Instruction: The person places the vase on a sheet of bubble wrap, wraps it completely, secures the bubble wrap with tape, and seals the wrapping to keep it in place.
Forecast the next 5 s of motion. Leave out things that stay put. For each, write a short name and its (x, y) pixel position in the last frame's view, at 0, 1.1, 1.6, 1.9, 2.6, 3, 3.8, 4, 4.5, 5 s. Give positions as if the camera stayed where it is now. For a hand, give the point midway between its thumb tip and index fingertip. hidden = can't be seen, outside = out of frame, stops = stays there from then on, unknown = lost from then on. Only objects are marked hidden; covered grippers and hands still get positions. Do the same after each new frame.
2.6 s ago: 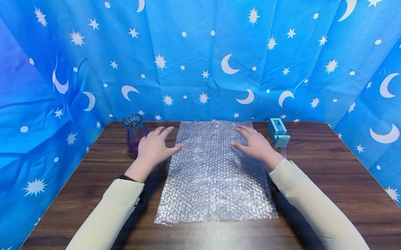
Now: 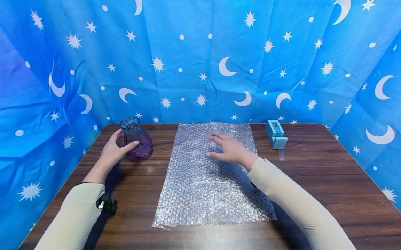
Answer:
purple and blue glass vase: (137, 140) (137, 140) (137, 139) (137, 139) (134, 129) (143, 131) (159, 131) (163, 130) (174, 129) (185, 130)
left hand: (122, 135) (129, 139) (129, 139) (129, 138) (127, 130) (136, 132) (149, 133) (154, 132) (162, 132) (169, 132)
right hand: (199, 145) (197, 144) (198, 144) (199, 143) (201, 143) (209, 144) (225, 135) (226, 132) (222, 126) (209, 124)

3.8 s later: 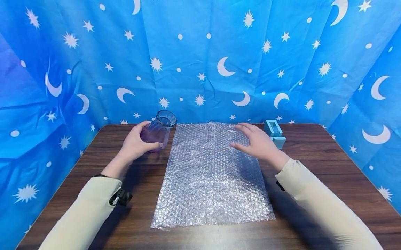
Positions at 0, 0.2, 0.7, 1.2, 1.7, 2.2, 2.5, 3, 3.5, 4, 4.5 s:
purple and blue glass vase: (157, 131) (162, 131) (172, 129) (183, 130) (192, 132) (198, 133) (201, 134) (203, 136) (206, 137) (207, 136) (208, 141)
left hand: (148, 133) (152, 132) (160, 132) (168, 132) (176, 132) (181, 133) (184, 133) (187, 134) (192, 136) (194, 134) (195, 140)
right hand: (224, 135) (224, 132) (221, 126) (208, 124) (197, 127) (192, 130) (192, 132) (191, 135) (194, 137) (198, 135) (202, 139)

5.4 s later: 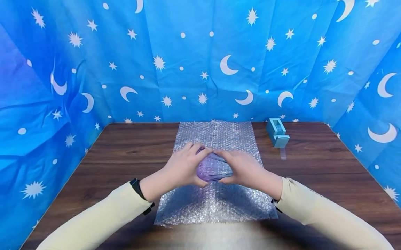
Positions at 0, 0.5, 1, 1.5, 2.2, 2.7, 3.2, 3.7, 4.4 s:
purple and blue glass vase: (215, 167) (217, 183) (217, 192) (218, 193) (219, 193) (221, 194) (220, 193) (219, 192) (217, 188)
left hand: (202, 167) (203, 181) (203, 189) (203, 191) (205, 191) (204, 191) (204, 191) (205, 189) (205, 184)
right hand: (208, 166) (210, 180) (210, 188) (209, 189) (211, 191) (211, 196) (215, 206) (215, 193) (212, 185)

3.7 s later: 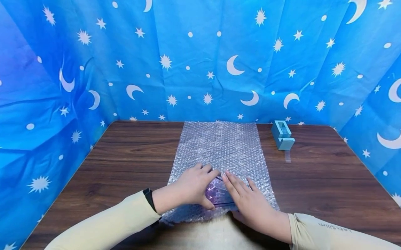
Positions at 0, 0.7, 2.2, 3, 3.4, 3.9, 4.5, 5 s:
purple and blue glass vase: (222, 192) (220, 189) (220, 180) (221, 173) (220, 169) (217, 165) stops
sheet of bubble wrap: (221, 169) (221, 165) (219, 161) (221, 159) (221, 157) (220, 155) stops
left hand: (208, 189) (208, 184) (209, 179) (210, 169) (210, 164) (207, 157) (206, 154) (209, 153)
right hand: (219, 193) (216, 185) (216, 177) (218, 171) (218, 168) (218, 179) (217, 166) (218, 166)

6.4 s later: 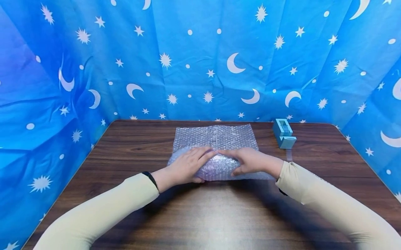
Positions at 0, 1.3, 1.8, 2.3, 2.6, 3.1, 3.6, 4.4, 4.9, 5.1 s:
left hand: (202, 166) (206, 161) (204, 162) (201, 161) (202, 164) (202, 166) (203, 165) (202, 157) stops

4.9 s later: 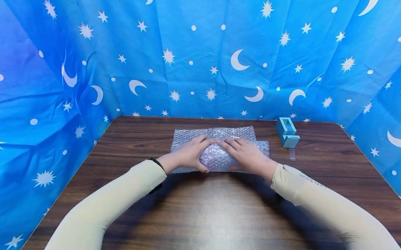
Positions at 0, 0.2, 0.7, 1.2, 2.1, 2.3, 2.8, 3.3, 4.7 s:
purple and blue glass vase: (218, 157) (218, 157) (219, 157) (220, 156) (222, 156) (222, 156) (223, 153) (224, 154) (225, 150)
left hand: (205, 155) (205, 155) (207, 156) (205, 152) (213, 156) (214, 155) (214, 153) (214, 156) (217, 148)
right hand: (214, 155) (214, 154) (216, 154) (217, 154) (220, 153) (222, 152) (222, 146) (229, 158) (222, 150)

